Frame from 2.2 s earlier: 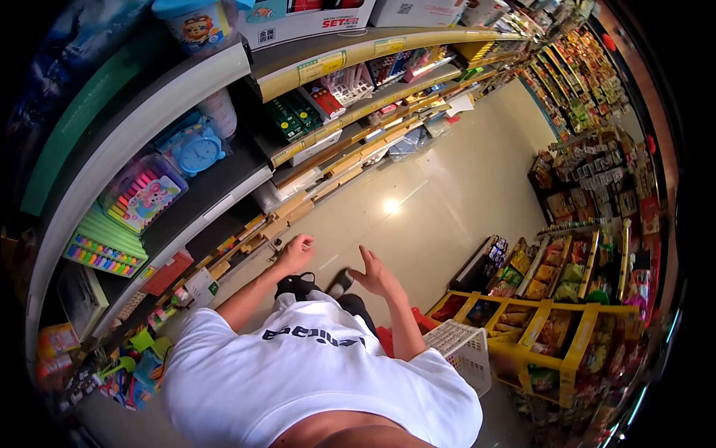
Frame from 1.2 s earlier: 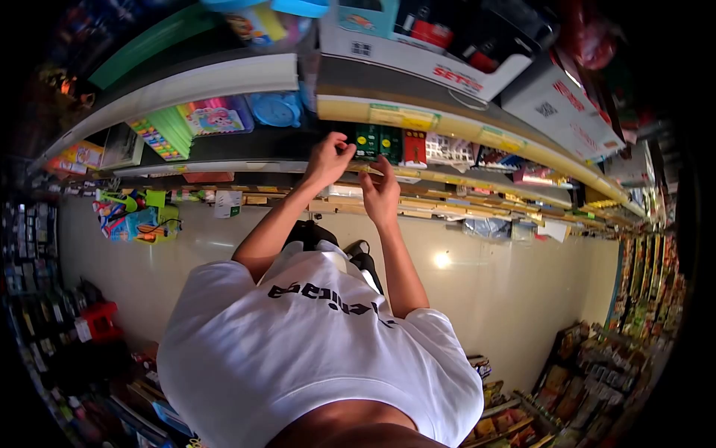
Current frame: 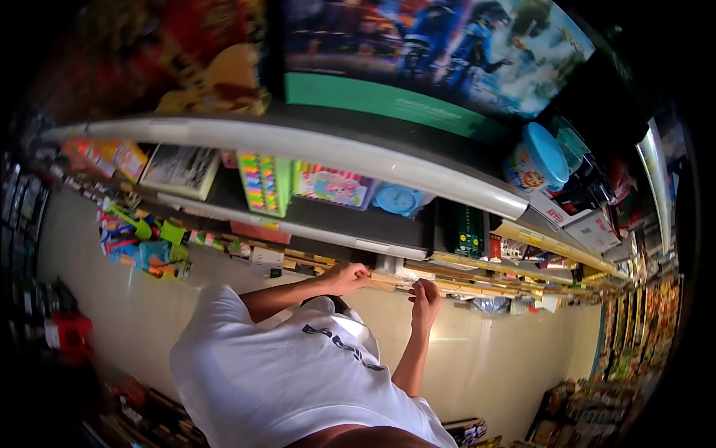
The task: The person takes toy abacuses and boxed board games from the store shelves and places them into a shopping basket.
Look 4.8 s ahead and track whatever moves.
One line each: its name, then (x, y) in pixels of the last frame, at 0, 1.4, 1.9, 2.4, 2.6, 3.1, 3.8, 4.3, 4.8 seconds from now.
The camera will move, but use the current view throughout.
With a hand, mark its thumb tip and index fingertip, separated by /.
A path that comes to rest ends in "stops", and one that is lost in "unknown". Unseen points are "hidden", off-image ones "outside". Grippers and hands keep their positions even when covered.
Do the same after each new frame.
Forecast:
orange-red chess box: (261, 233) (261, 233) (261, 233) (261, 233) (261, 233) (246, 224) (241, 219) (252, 308) (293, 437)
left hand: (367, 282)/(366, 275) (211, 358)/(202, 367) (183, 317)/(175, 323) (214, 290)/(212, 283) (218, 272)/(217, 268) (222, 208)/(218, 209) (212, 199)/(218, 204) (236, 273)/(236, 278) (287, 414)/(289, 413)
right hand: (420, 284)/(419, 282) (279, 371)/(274, 358) (223, 335)/(220, 336) (244, 313)/(258, 305) (250, 289)/(262, 284) (262, 230)/(268, 231) (257, 224)/(270, 227) (270, 347)/(278, 351) outside

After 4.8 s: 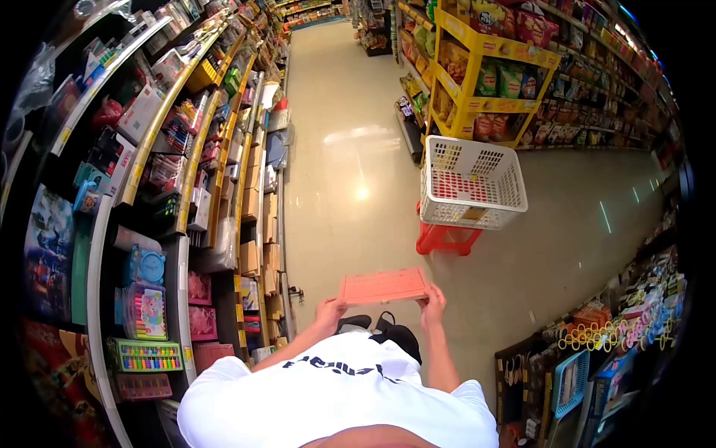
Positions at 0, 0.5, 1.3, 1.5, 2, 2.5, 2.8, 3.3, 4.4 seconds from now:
orange-red chess box: (384, 287) (427, 228) (459, 170) (461, 171) (453, 186) (451, 179) (452, 177) (454, 192) (454, 192)
left hand: (343, 305)/(342, 303) (384, 237)/(380, 230) (432, 171)/(426, 163) (444, 177)/(434, 170) (440, 186)/(430, 185) (451, 177)/(446, 177) (457, 181)/(450, 180) (417, 308)/(411, 312) (289, 409)/(291, 409)
right hand: (428, 292)/(427, 286) (464, 255)/(465, 247) (487, 187)/(489, 188) (487, 184)/(487, 186) (474, 197)/(474, 197) (472, 191)/(471, 191) (471, 181)/(471, 181) (430, 185)/(427, 179) (274, 343)/(270, 331)

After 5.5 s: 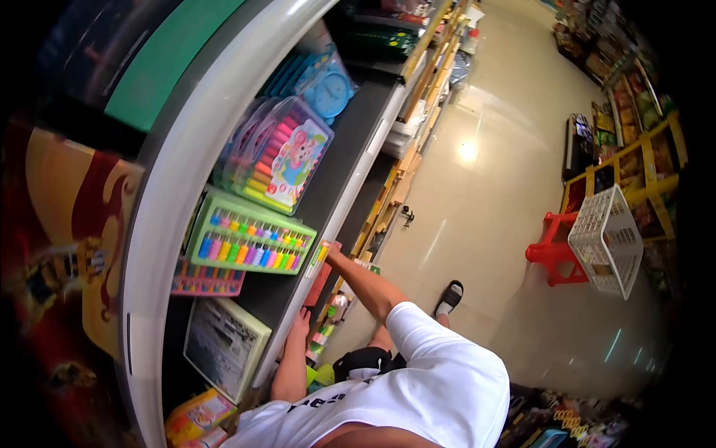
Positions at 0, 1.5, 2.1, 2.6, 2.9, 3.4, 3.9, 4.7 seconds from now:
orange-red chess box: (320, 280) (548, 301) (585, 304) (609, 278) (612, 263) (600, 242) (587, 234) (606, 244)
left hand: (291, 305)/(295, 302) (531, 300)/(531, 292) (582, 293)/(583, 283) (608, 260)/(607, 252) (610, 248)/(610, 239) (597, 235)/(594, 225) (584, 228)/(579, 220) (585, 286)/(580, 285)
right hand: (312, 247)/(315, 241) (562, 334)/(563, 333) (587, 342)/(589, 338) (614, 310)/(614, 306) (618, 293)/(618, 289) (611, 264)/(609, 262) (594, 252)/(594, 249) (617, 235)/(617, 229)

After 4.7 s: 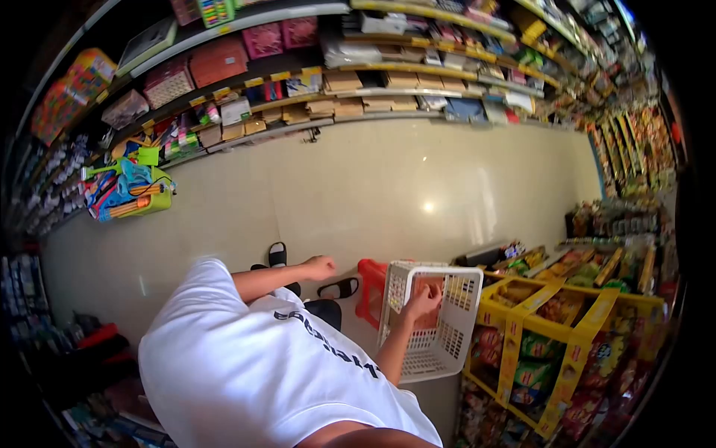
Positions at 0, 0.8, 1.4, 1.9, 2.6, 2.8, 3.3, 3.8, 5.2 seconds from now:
orange-red chess box: (218, 60) (218, 60) (218, 60) (218, 60) (198, 75) (200, 80) (200, 60) (202, 92) (322, 282)
left hand: (335, 274)/(334, 271) (187, 212)/(190, 212) (180, 122)/(182, 125) (175, 85)/(175, 89) (179, 73)/(180, 78) (183, 72)/(183, 75) (173, 69)/(177, 72) (173, 92)/(176, 88) (335, 234)/(338, 232)
right hand: (427, 285)/(433, 283) (227, 195)/(235, 180) (212, 107)/(226, 100) (203, 64)/(213, 61) (219, 51)/(225, 51) (228, 56)/(231, 57) (211, 45)/(219, 46) (215, 95)/(223, 104) (284, 302)/(294, 314)

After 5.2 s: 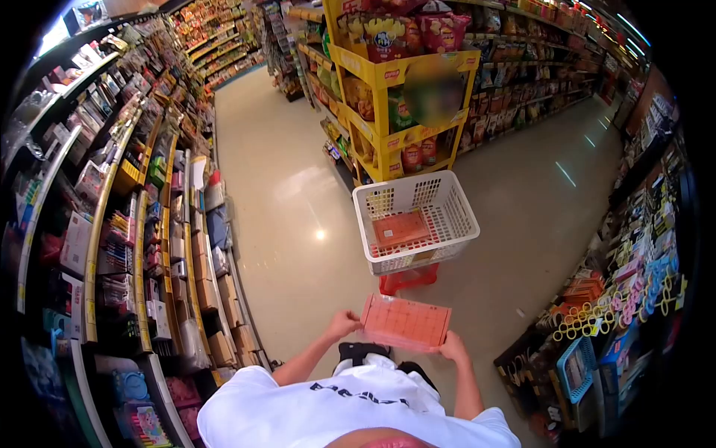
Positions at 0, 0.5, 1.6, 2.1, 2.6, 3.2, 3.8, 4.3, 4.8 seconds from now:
orange-red chess box: (406, 324) (407, 261) (401, 218) (401, 219) (400, 214) (406, 224) stops
left hand: (361, 326)/(358, 324) (371, 268)/(366, 266) (385, 230)/(380, 231) (387, 226)/(373, 224) (388, 221)/(381, 218) (408, 334)/(406, 331) (431, 422)/(441, 420) (401, 443)/(419, 435) outside
right hand: (432, 352)/(441, 338) (438, 284)/(444, 273) (423, 223)/(422, 220) (426, 229)/(422, 227) (424, 222)/(425, 221) (413, 239)/(412, 232) (398, 367)/(389, 357) (371, 402)/(362, 393) (303, 442)/(296, 432)

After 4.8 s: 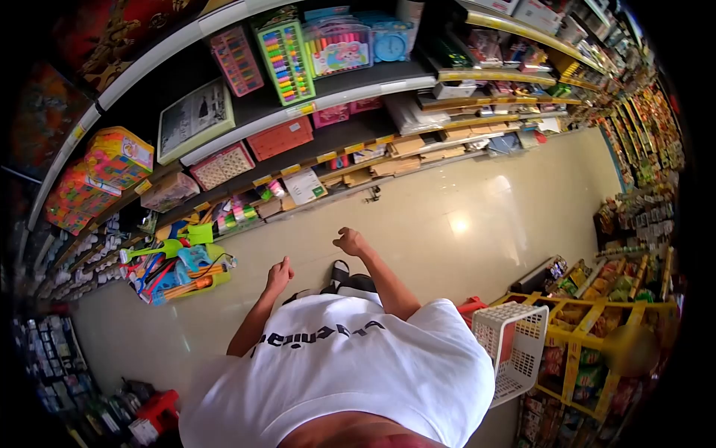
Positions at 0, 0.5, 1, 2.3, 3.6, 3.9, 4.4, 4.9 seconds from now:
orange-red chess box: (281, 138) (281, 138) (271, 147) (337, 230) (450, 361) (481, 367) (499, 347) (492, 333)
left hand: (286, 257)/(292, 277) (255, 188)/(257, 195) (241, 145)/(244, 148) (298, 211)/(300, 211) (454, 338)/(458, 336) (490, 346)/(491, 341) (503, 333)/(503, 326) (503, 326)/(505, 318)
right hand: (334, 243)/(341, 233) (295, 173)/(305, 164) (280, 116)/(285, 114) (363, 256)/(368, 263) (437, 390)/(438, 396) (469, 393)/(469, 399) (494, 368)/(496, 371) (483, 352)/(485, 353)

